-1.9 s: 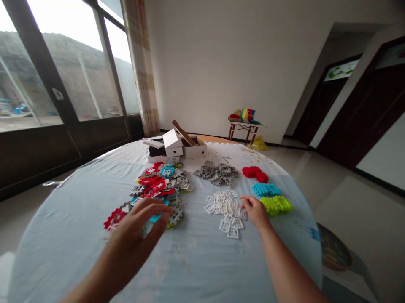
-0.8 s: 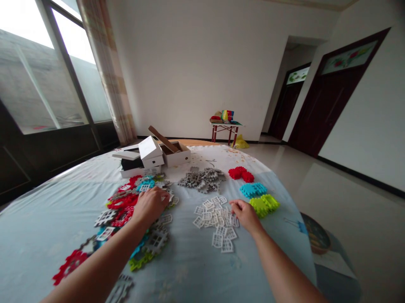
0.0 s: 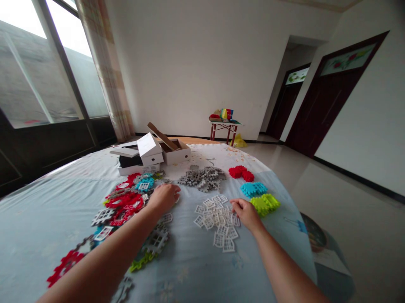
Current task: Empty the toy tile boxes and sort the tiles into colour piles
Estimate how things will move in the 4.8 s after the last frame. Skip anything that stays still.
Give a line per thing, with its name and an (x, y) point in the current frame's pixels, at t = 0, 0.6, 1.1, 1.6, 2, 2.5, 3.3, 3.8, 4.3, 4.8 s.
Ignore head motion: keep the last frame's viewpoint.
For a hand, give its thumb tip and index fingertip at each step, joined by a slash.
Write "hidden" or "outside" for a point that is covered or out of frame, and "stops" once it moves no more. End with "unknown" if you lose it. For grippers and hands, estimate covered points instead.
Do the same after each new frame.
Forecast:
white window tile: (177, 198) (174, 200) (199, 200) hidden hidden hidden hidden hidden hidden hidden
white window tile: (166, 218) (166, 218) (166, 218) (166, 218) (169, 217) (188, 203) hidden hidden hidden hidden
blue gear-edged frame tile: hidden hidden hidden hidden hidden hidden hidden (159, 215) (179, 209) (168, 213)
grey lattice tile: hidden hidden hidden hidden hidden hidden (157, 244) (157, 244) (164, 199) (162, 198)
left hand: (177, 196)/(179, 195) (175, 192)/(174, 195) (192, 190)/(192, 196) (171, 207)/(169, 210) (169, 220)/(172, 214) (194, 200)/(188, 202) (151, 233)/(152, 226) (154, 264)/(164, 236) (180, 189)/(178, 190) (176, 189)/(171, 186)

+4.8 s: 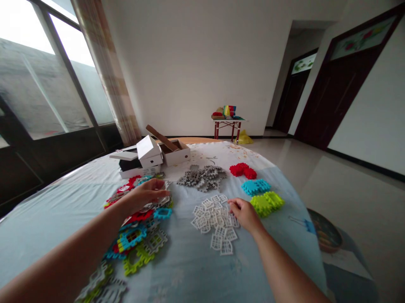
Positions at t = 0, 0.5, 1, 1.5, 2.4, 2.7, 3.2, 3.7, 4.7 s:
blue gear-edged frame tile: (163, 214) (163, 214) (163, 214) (164, 212) (213, 216) (221, 200) (266, 176) (258, 183) (253, 186)
grey lattice tile: (157, 200) (192, 168) hidden hidden hidden hidden hidden hidden hidden
left hand: (170, 190)/(167, 187) (192, 170)/(187, 173) (172, 202)/(171, 199) (162, 217)/(168, 207) (206, 225)/(210, 216) (199, 224)/(196, 208) (186, 216)/(188, 210) (187, 218)/(190, 213) (164, 220)/(162, 221)
right hand: (232, 203)/(228, 204) (231, 204)/(227, 203) (231, 203)/(227, 204) (232, 203)/(228, 202) (212, 227)/(211, 209) (225, 209)/(226, 192) (267, 179)/(272, 172) (263, 179)/(268, 178) (230, 204)/(229, 202)

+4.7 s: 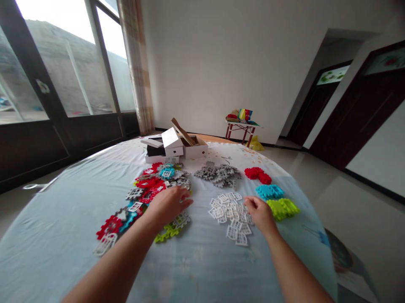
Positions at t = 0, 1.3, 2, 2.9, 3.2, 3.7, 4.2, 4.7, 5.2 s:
blue gear-edged frame tile: hidden (266, 177) (270, 188) stops
red gear-edged frame tile: hidden hidden hidden (166, 197) (170, 185) (228, 178) (255, 172) stops
left hand: (191, 202)/(187, 203) (264, 177)/(261, 181) (237, 168)/(234, 171) (173, 200)/(169, 201) (174, 183)/(170, 183) (232, 175)/(225, 175) (249, 170)/(246, 173) (201, 168)/(197, 172) (164, 187)/(161, 188)

